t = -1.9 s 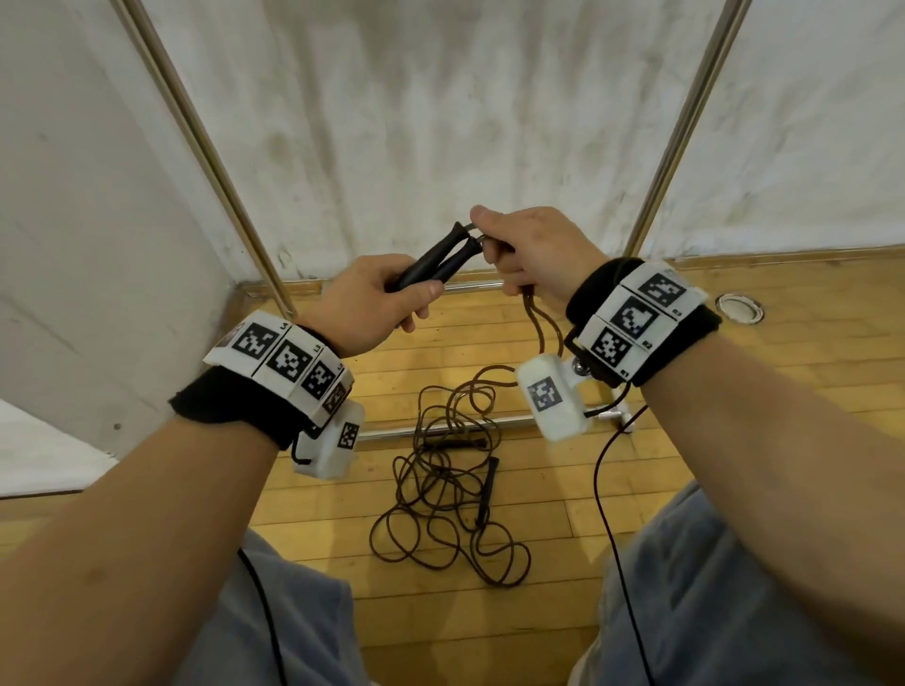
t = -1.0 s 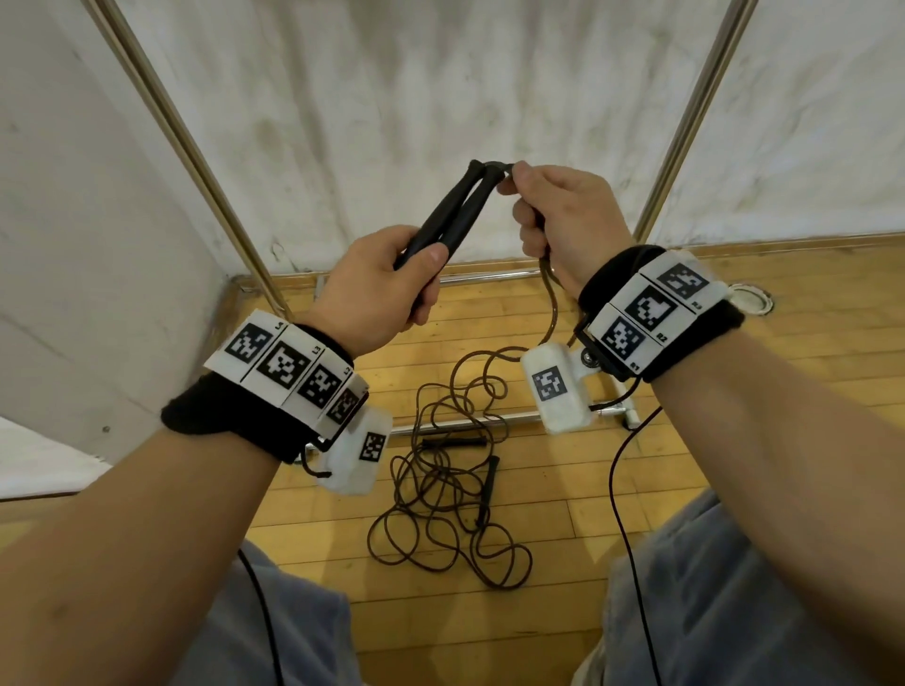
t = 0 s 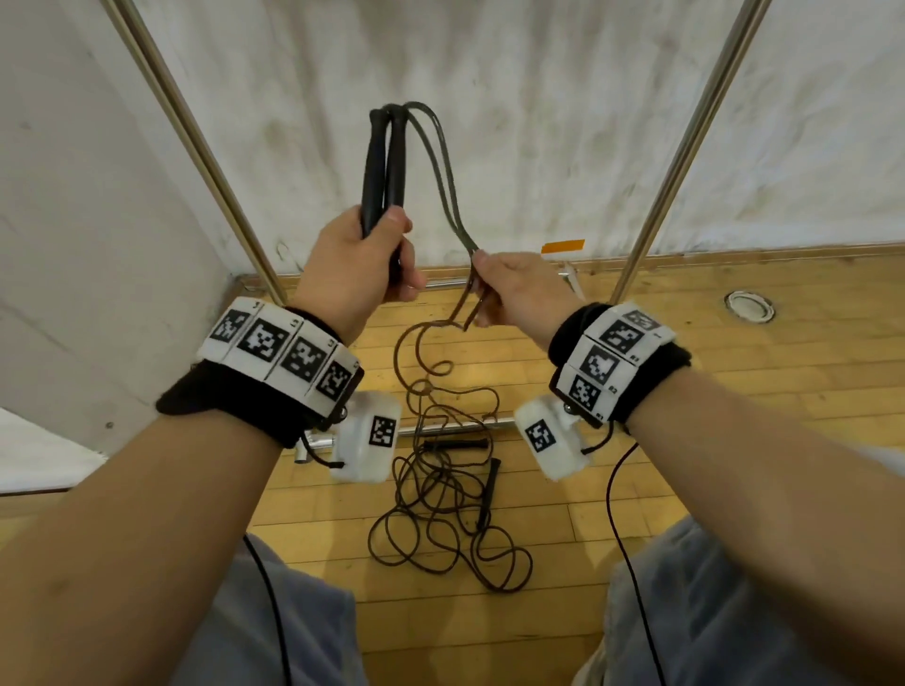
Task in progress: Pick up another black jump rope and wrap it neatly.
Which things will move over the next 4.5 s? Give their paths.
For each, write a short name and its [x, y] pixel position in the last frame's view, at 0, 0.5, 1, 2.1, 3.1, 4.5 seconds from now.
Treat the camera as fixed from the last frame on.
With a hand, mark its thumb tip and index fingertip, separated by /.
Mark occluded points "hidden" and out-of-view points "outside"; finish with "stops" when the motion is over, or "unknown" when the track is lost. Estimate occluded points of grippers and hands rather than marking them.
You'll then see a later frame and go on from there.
black jump rope: [399, 198] [436, 218] [449, 267] [427, 211] [405, 209] [438, 278]
left hand: [395, 207]/[408, 224] [425, 257]/[425, 277] [434, 285]/[432, 285] [416, 247]/[421, 269] [414, 225]/[432, 238] [451, 312]/[419, 314]
right hand: [473, 250]/[468, 291] [510, 188]/[499, 199] [485, 206]/[515, 264] [489, 211]/[477, 255] [408, 329]/[411, 372] [462, 253]/[467, 269]

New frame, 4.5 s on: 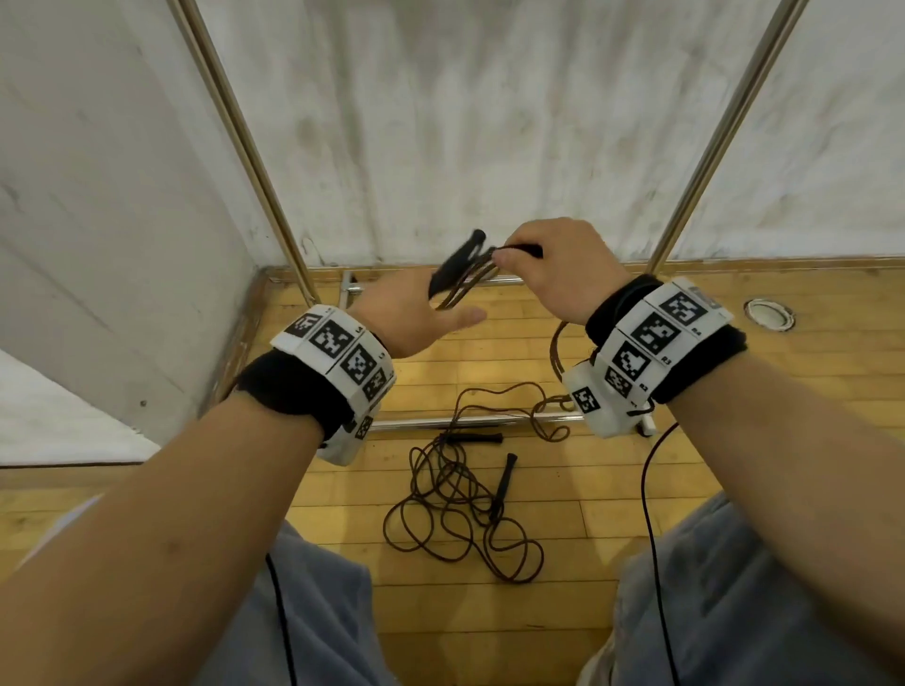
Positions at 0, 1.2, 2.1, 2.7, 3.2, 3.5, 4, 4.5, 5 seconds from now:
black jump rope: [470, 269] [464, 210] [471, 217] [500, 257] [493, 302] [519, 311] [525, 246] [480, 222] [480, 230]
left hand: [480, 302]/[449, 303] [447, 225]/[437, 226] [449, 232]/[437, 245] [477, 294]/[459, 289] [445, 309]/[445, 301] [486, 330]/[490, 319] [515, 270]/[483, 256] [471, 227]/[451, 245] [469, 236]/[448, 249]
right hand: [494, 245]/[498, 261] [467, 261]/[469, 302] [464, 270]/[490, 300] [466, 287]/[478, 317] [499, 273]/[519, 296] [516, 250]/[528, 280] [518, 247]/[519, 258] [469, 269]/[472, 318] [484, 265]/[506, 308]

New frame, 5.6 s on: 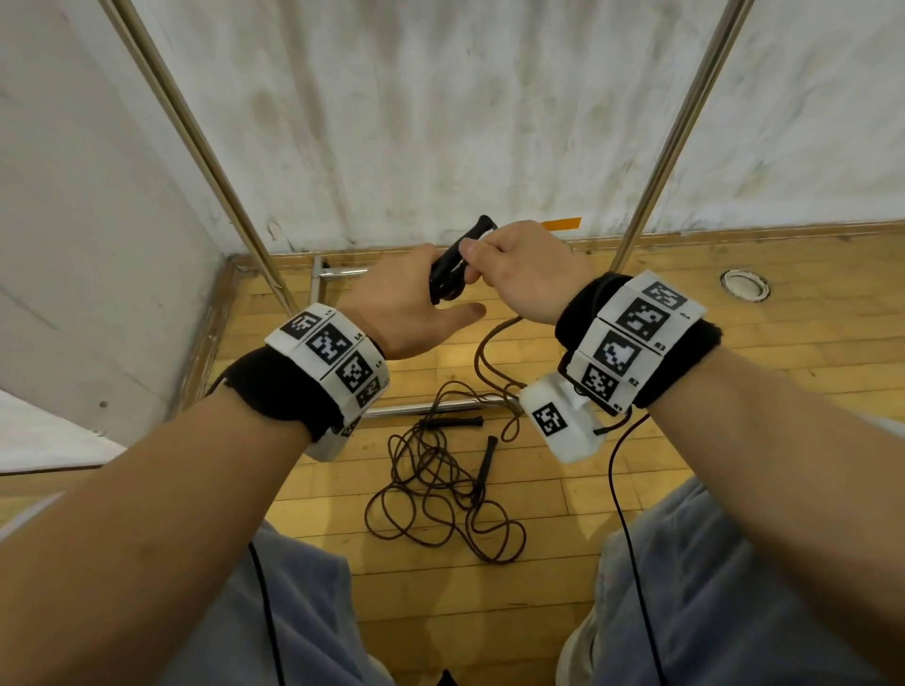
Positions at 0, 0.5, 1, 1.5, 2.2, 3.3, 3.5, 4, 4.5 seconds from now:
black jump rope: [455, 266] [428, 265] [489, 300] [487, 236] [443, 185] [433, 231] [443, 261] [466, 294] [486, 302]
left hand: [478, 298]/[444, 275] [404, 284]/[391, 273] [466, 314]/[462, 316] [460, 262]/[446, 261] [431, 215]/[424, 214] [413, 251]/[398, 238] [426, 286]/[420, 270] [452, 310]/[449, 292] [467, 319]/[459, 313]
right hand: [465, 234]/[468, 281] [458, 264]/[501, 294] [499, 208]/[512, 256] [475, 242]/[489, 274] [441, 273]/[442, 281] [448, 238]/[459, 287] [459, 234]/[452, 278] [468, 225]/[478, 269] [490, 230]/[515, 272]

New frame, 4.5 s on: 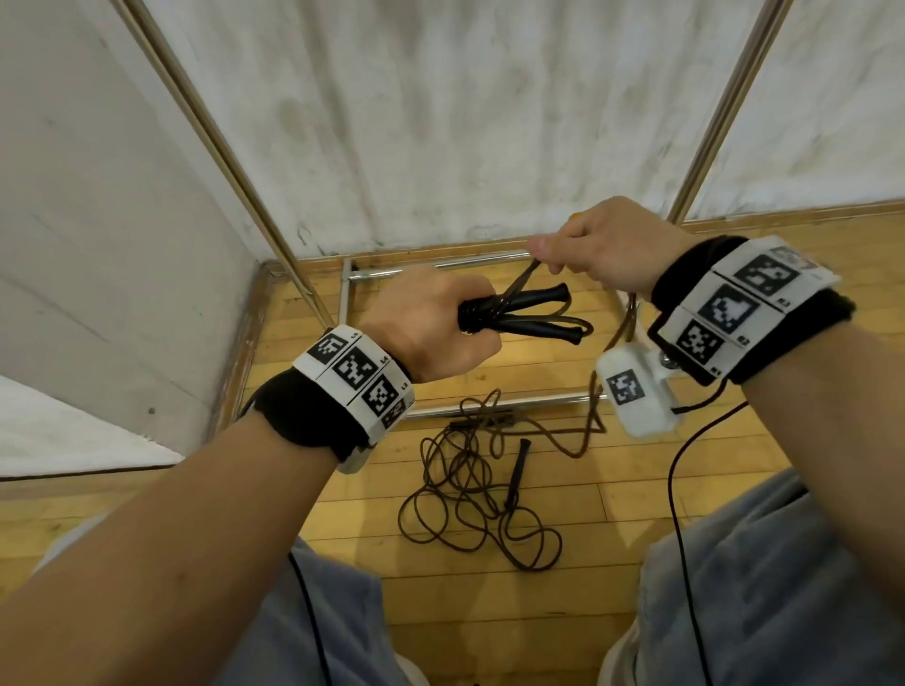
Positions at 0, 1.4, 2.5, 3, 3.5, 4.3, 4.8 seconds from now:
black jump rope: [515, 311] [485, 179] [459, 246] [519, 295] [535, 296] [483, 199] [468, 178]
left hand: [495, 329]/[487, 323] [468, 205]/[462, 205] [442, 268]/[425, 245] [516, 310]/[495, 303] [532, 315]/[516, 299] [474, 210]/[464, 216] [458, 193]/[446, 199]
right hand: [518, 235]/[545, 278] [477, 256]/[458, 261] [487, 242]/[500, 275] [515, 217]/[534, 253] [510, 231]/[552, 269] [484, 256]/[475, 256] [458, 265]/[455, 291]

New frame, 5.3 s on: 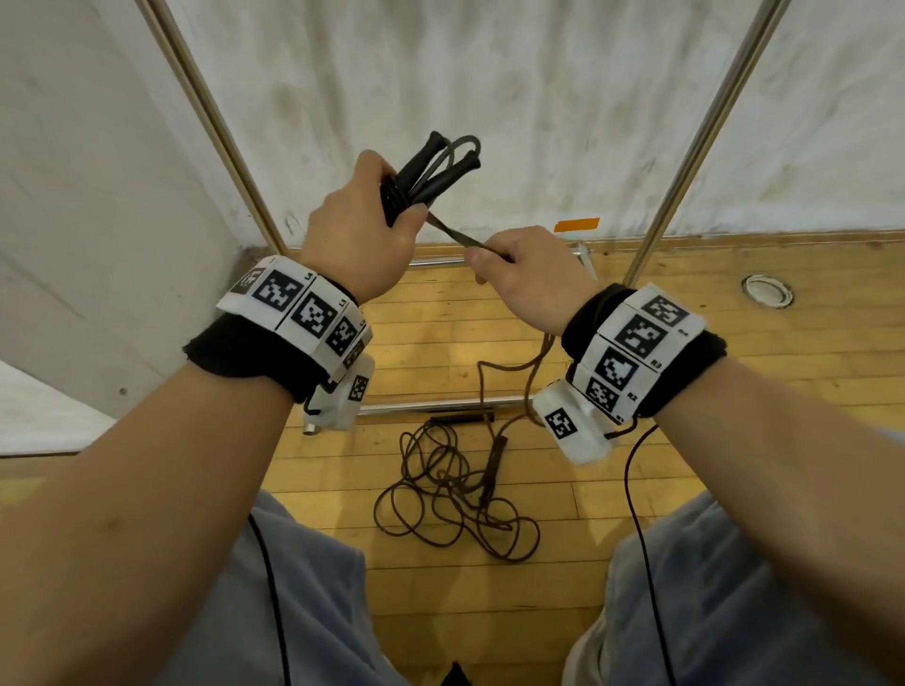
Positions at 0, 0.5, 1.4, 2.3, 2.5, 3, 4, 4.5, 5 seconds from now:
black jump rope: [424, 181] [469, 263] [523, 287] [489, 198] [497, 192] [431, 172] [505, 291] [519, 268] [479, 209]
left hand: [420, 198]/[391, 177] [466, 283]/[458, 263] [522, 293]/[512, 279] [479, 194]/[477, 200] [480, 190]/[484, 210] [436, 176]/[418, 154] [523, 317]/[489, 288] [526, 282]/[510, 259] [487, 211]/[474, 199]
right hand: [467, 237]/[478, 281] [485, 226]/[499, 262] [505, 217]/[535, 262] [480, 250]/[483, 262] [457, 259]/[452, 270] [477, 227]/[482, 256] [502, 211]/[513, 241] [502, 220]/[512, 265] [464, 259]/[455, 264]

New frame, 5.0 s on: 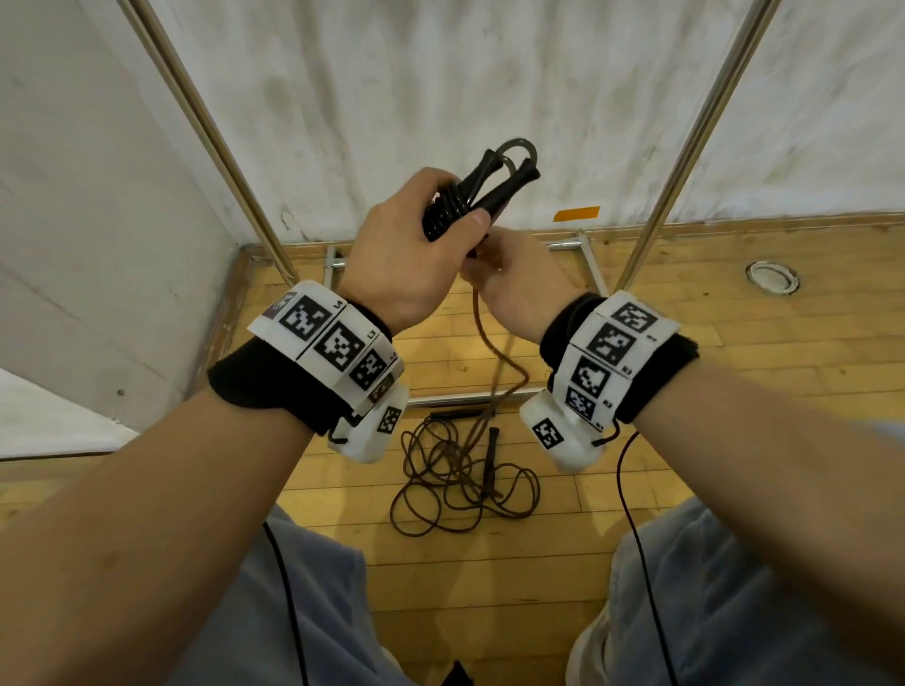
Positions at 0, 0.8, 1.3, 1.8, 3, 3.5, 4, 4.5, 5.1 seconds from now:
black jump rope: [471, 201] [439, 228] [469, 275] [501, 283] [449, 198] [419, 230] [484, 280] [484, 236] [428, 194]
left hand: [478, 203]/[466, 190] [440, 243]/[421, 214] [468, 282]/[464, 267] [513, 297]/[497, 281] [461, 193]/[450, 190] [423, 240]/[406, 212] [499, 302]/[485, 279] [506, 252]/[487, 236] [447, 207]/[425, 196]
right hand: [457, 252]/[448, 258] [463, 258]/[470, 292] [475, 239]/[493, 272] [488, 224]/[512, 255] [466, 246]/[475, 261] [457, 258]/[479, 292] [489, 205]/[499, 243] [489, 185]/[484, 208] [463, 228]/[453, 256]

